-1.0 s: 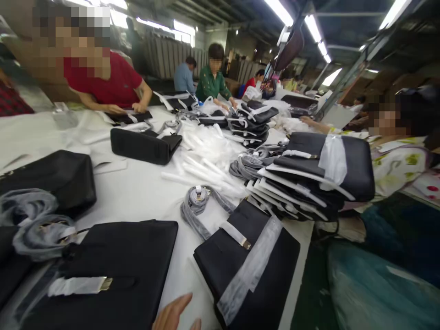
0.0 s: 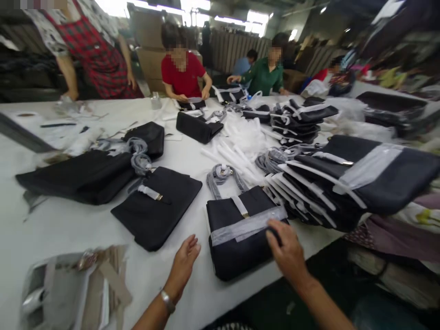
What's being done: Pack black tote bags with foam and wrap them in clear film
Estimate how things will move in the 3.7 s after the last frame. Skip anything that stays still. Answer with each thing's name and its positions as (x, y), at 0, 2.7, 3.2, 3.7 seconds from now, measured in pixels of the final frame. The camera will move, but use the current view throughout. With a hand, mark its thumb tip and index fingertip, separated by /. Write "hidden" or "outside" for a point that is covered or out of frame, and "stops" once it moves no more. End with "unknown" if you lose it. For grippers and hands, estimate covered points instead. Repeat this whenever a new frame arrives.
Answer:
black tote bag with clear film band: (244, 231) hidden (233, 212) (227, 210)

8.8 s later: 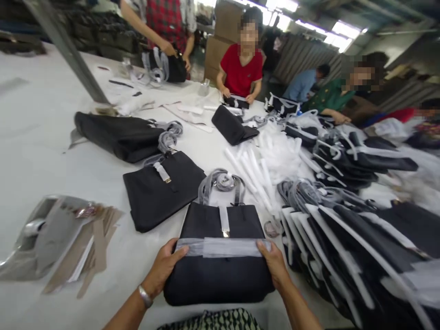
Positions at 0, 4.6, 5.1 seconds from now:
curved white foam piece: hidden (136, 126) (145, 131)
left hand: (187, 243)/(188, 239) (128, 127)/(120, 119) (150, 134)/(152, 131)

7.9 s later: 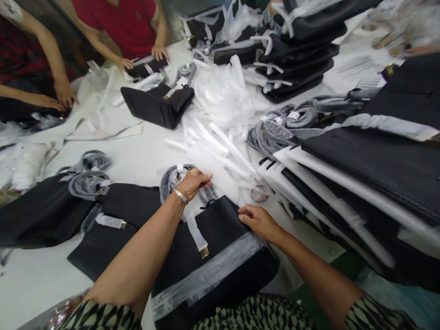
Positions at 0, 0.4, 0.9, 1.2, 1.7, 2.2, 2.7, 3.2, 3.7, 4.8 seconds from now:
black tote bag with clear film band: (210, 252) (206, 252) (207, 245) (208, 244) (208, 244) (209, 240) (213, 239) stops
curved white foam piece: (216, 174) (218, 173) (222, 174) (217, 166) (241, 157) (235, 176) (221, 180) (233, 188) (253, 194) (233, 191)
left hand: (215, 175)/(211, 174) (215, 171)/(212, 170) (221, 172)/(217, 170) (217, 164)/(212, 164) (234, 188)/(233, 178) (220, 205)/(226, 197) (220, 204)/(223, 198) (220, 204)/(221, 198) (218, 206)/(220, 201) (229, 183)/(223, 179)
right hand: (241, 216)/(239, 213) (238, 224)/(238, 220) (237, 222)/(234, 221) (240, 199)/(240, 193) (242, 178)/(241, 178) (237, 186)/(239, 187) (230, 192)/(238, 191) (240, 205)/(237, 201) (241, 202)/(240, 199) (242, 214)/(239, 211)

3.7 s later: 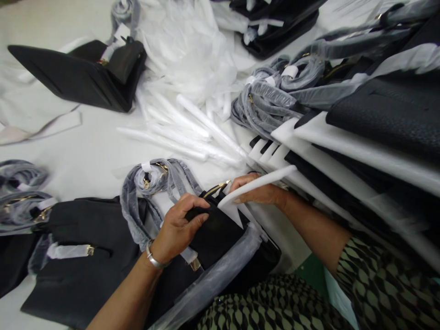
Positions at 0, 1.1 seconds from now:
curved white foam piece: (247, 189) (221, 189)
left hand: (205, 214)/(206, 208) (214, 183)/(206, 178)
right hand: (234, 202)/(232, 196) (237, 215)/(233, 211)

